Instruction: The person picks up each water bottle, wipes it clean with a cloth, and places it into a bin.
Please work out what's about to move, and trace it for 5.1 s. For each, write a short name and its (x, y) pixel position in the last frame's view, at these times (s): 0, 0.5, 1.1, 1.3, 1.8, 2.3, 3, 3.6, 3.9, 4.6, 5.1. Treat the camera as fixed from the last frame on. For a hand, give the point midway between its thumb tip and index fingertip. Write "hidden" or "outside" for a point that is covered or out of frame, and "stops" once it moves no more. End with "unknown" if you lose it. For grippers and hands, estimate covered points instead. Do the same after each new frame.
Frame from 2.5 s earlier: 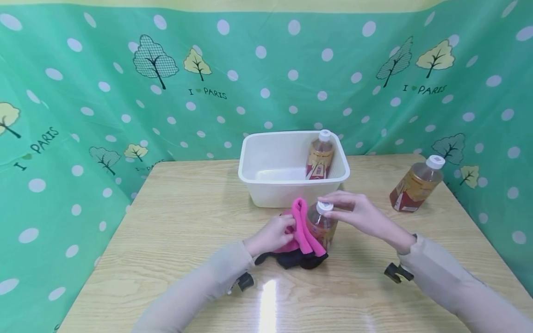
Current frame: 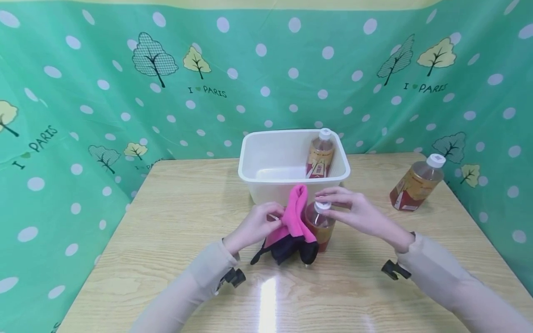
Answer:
left hand: (284, 221) (294, 219) (292, 226) (291, 230) (292, 228) (293, 219) (292, 230) (292, 225) (293, 218) (291, 230) (288, 231)

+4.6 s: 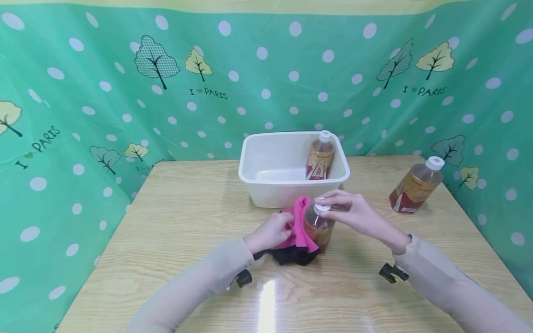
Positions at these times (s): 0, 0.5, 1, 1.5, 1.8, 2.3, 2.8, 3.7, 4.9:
left hand: (291, 232) (288, 232) (285, 231) (282, 229) (281, 227) (283, 223) (289, 221) (294, 231) (297, 222)

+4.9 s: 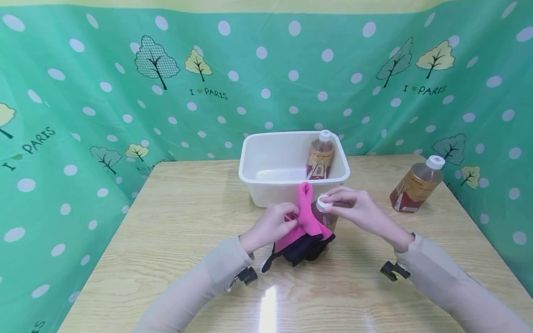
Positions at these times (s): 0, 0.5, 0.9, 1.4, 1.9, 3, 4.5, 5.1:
pink and black cloth: (302, 227) (301, 234) (300, 237) (301, 233) (303, 228) (301, 237) (281, 235) (278, 235)
tea bottle with white cap: (324, 223) (322, 223) (321, 225) (322, 223) (324, 223) (321, 224) (327, 183) (307, 136)
left hand: (297, 221) (296, 230) (294, 236) (295, 229) (297, 222) (295, 236) (272, 231) (267, 232)
right hand: (322, 206) (323, 207) (322, 207) (322, 207) (322, 206) (322, 207) (340, 149) (316, 93)

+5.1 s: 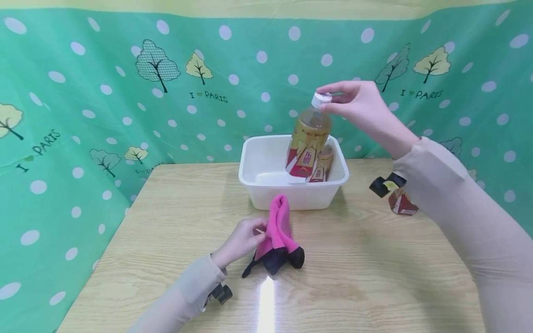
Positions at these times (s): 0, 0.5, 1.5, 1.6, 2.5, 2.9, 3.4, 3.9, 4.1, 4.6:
tea bottle with white cap: (308, 139) (297, 132) (291, 147) (291, 149) (294, 160) stops
right hand: (316, 97) (295, 96) (287, 118) (287, 120) (288, 133) (287, 135) (286, 136) (290, 129) (297, 125) (329, 123)

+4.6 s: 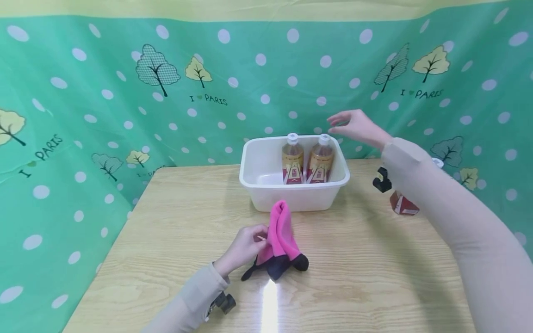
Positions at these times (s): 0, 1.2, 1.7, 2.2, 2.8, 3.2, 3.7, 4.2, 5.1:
tea bottle with white cap: (407, 199) (407, 199) (407, 199) (413, 186) (412, 187) (406, 188) (387, 189) (361, 196) (318, 213)
right hand: (328, 124) (415, 135) (432, 148) (432, 156) (431, 161) (426, 160) (407, 164) (375, 171) (320, 191)

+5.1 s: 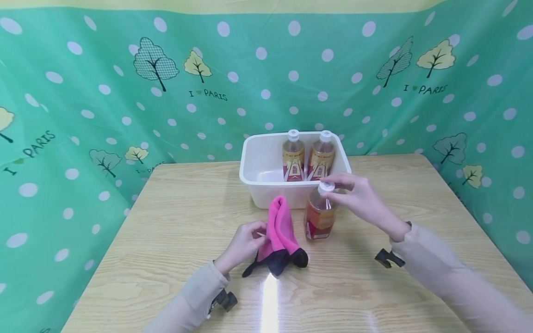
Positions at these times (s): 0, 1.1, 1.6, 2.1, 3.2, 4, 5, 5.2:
pink and black cloth: (281, 238) (284, 234) (297, 229) (300, 229) (299, 230) (297, 232) (295, 237) (294, 239)
left hand: (268, 236) (273, 233) (288, 222) (289, 221) (292, 218) (289, 220) (289, 224) (289, 227)
right hand: (322, 189) (312, 199) stops

